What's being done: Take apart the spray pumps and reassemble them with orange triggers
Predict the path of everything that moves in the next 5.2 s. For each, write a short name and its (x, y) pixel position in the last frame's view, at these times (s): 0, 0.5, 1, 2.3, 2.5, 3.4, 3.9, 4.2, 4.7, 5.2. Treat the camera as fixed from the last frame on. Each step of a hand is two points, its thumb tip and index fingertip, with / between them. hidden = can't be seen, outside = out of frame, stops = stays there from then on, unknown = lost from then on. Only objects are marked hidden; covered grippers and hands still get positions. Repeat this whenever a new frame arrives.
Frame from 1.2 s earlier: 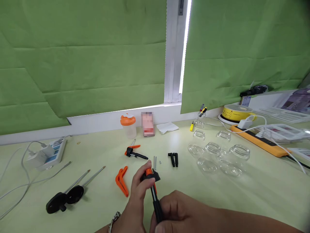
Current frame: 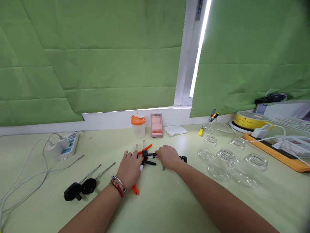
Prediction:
black pump body with metal tube: (89, 186) (89, 186) (89, 186) (135, 150) (140, 161) (125, 151) (138, 159) (145, 167) (147, 170) (148, 172)
orange trigger lever: (137, 189) (137, 189) (137, 189) (137, 189) (137, 189) (138, 182) (179, 164) (180, 160) (179, 161) (176, 165)
left hand: (139, 165)/(142, 162) (143, 164)/(143, 158) (150, 167)/(149, 153) (137, 152)/(141, 148) (138, 151)/(144, 149) (133, 147)/(131, 145) (148, 162)/(145, 153) (155, 174)/(154, 163) (156, 178)/(156, 166) (158, 181)/(158, 169)
right hand: (157, 156)/(159, 158) (158, 156)/(158, 157) (114, 177)/(112, 175) (140, 161)/(132, 158) (147, 168)/(140, 166) (150, 190)/(151, 190) (186, 178)/(187, 180) (189, 171)/(185, 169) (189, 172)/(182, 169) (187, 174)/(180, 173)

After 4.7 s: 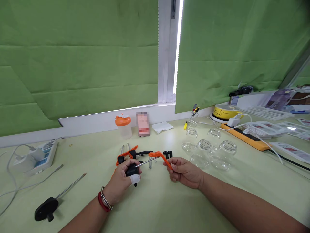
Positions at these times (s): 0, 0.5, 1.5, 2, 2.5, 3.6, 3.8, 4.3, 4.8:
black pump body with metal tube: (132, 170) (134, 172) (139, 177) (141, 179) (142, 181) (145, 190) (145, 190) (144, 189) (143, 191)
orange trigger lever: (162, 157) (160, 161) (158, 169) (157, 172) (156, 176) (152, 194) (152, 194) (153, 191) (151, 193)
left hand: (140, 177)/(140, 165) (142, 180)/(143, 168) (149, 187)/(147, 169) (151, 188)/(150, 173) (152, 192)/(151, 174) (152, 210)/(155, 175) (153, 209)/(155, 175) (153, 205)/(154, 173) (153, 209)/(154, 175)
right hand: (171, 166)/(166, 164) (170, 169)/(164, 168) (169, 174)/(166, 175) (168, 177)/(164, 177) (168, 182)/(166, 183) (168, 195)/(162, 193) (168, 195)/(162, 193) (169, 190)/(165, 189) (168, 192)/(164, 192)

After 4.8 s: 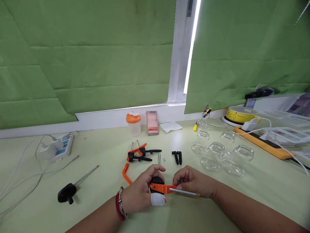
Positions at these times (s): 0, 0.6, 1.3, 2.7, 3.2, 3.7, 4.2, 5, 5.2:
black pump body with metal tube: (157, 185) (157, 189) (144, 166) (154, 179) (157, 183) (159, 186) (160, 187) (158, 187) (157, 185)
orange trigger lever: (163, 189) (167, 191) (148, 159) (160, 172) (158, 176) (163, 179) (160, 182) (158, 181) (154, 180)
thin metal spring: (160, 159) (160, 159) (160, 159) (154, 205) (161, 180) (161, 171) (159, 176) hidden hidden
left hand: (165, 204)/(165, 172) (163, 190)/(166, 172) (142, 154)/(146, 153) (154, 161)/(159, 167) (158, 165)/(162, 174) (157, 165)/(163, 177) (157, 166)/(161, 180) (161, 169)/(164, 176) (159, 166)/(164, 170)
right hand: (179, 190)/(174, 189) (179, 190)/(174, 189) (166, 177)/(158, 170) outside (167, 172)/(163, 173) (167, 167)/(164, 167) (163, 171)/(160, 172) (160, 179)/(153, 180) (157, 188)/(153, 184)

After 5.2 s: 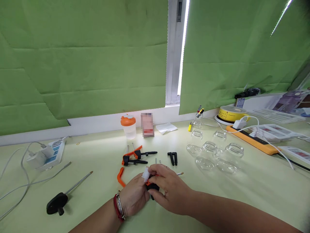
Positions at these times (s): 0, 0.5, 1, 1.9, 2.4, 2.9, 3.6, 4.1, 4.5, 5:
black pump body with metal tube: (153, 188) (154, 192) (150, 182) (143, 168) (138, 164) (141, 165) (140, 168) (141, 169) (141, 167) (146, 167)
orange trigger lever: (149, 184) (149, 189) (148, 176) (146, 158) (139, 153) (143, 155) (143, 157) (144, 157) (142, 162) (145, 162)
thin metal spring: hidden hidden hidden (150, 177) (144, 169) (150, 171) (149, 171) (149, 172) (148, 173) (152, 176)
black plunger nozzle: (171, 158) (171, 158) (171, 158) (169, 157) (162, 163) (160, 169) (159, 172) (154, 174) (156, 178) (157, 184)
left hand: (153, 169)/(159, 173) (152, 181)/(156, 183) (162, 189)/(164, 183) (148, 165)/(149, 165) (142, 160)/(143, 159) (146, 164)/(147, 160) (151, 172)/(147, 163) (150, 172)/(145, 158) (155, 183)/(142, 157) (160, 195)/(147, 155)
right hand: (152, 192)/(148, 188) (161, 198)/(150, 189) (153, 200)/(148, 187) (171, 159)/(173, 161) (164, 163)/(165, 164) (162, 171)/(158, 169) (161, 175)/(157, 173) (160, 177)/(149, 169) (154, 182)/(147, 181) (155, 187)/(147, 185)

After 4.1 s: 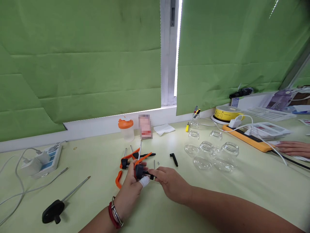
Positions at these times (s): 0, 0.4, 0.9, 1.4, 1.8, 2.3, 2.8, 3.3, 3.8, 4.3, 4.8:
black pump body with metal tube: (139, 172) (139, 170) (144, 169) (146, 168) (148, 170) (148, 171) (150, 176) (149, 177) (154, 198) stops
orange trigger lever: (142, 159) (140, 164) (143, 165) (148, 164) (149, 165) (149, 166) (146, 177) (143, 192) (139, 211) stops
thin metal spring: (147, 174) (146, 176) (150, 178) (151, 177) (153, 179) (153, 180) hidden hidden hidden hidden hidden
black plunger nozzle: (152, 177) (153, 181) (152, 187) (156, 196) (156, 200) (157, 200) (156, 198) (155, 196) (152, 195) (150, 195) (149, 194)
left hand: (148, 174)/(143, 160) (153, 186)/(140, 160) (158, 197)/(144, 157) (161, 213)/(151, 161) (163, 231)/(154, 164) (164, 228)/(153, 166) (161, 216)/(153, 166) (161, 216)/(150, 166) (153, 196)/(156, 180) (152, 186)/(156, 183) (151, 184)/(157, 183)
right hand: (158, 179)/(147, 171) (153, 184)/(146, 184) (153, 190)/(145, 188) (154, 189)/(151, 198) (154, 192)/(151, 197) (154, 194)/(150, 197) (154, 190)/(150, 194) (157, 195)/(152, 196) (165, 162)/(163, 163) unknown

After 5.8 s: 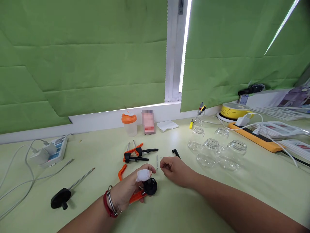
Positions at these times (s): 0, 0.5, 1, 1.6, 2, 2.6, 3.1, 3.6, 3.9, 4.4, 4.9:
left hand: (151, 173)/(156, 172) (151, 174)/(156, 175) (153, 175)/(154, 179) stops
right hand: (164, 170)/(162, 172) (156, 176)/(154, 176) (154, 185)/(153, 181) (153, 187)/(155, 182) (153, 187)/(154, 182) (152, 189)/(156, 181) (153, 187)/(154, 183) (152, 189)/(156, 182) (153, 189)/(156, 182) (153, 188)/(158, 183) (156, 188)/(159, 183)

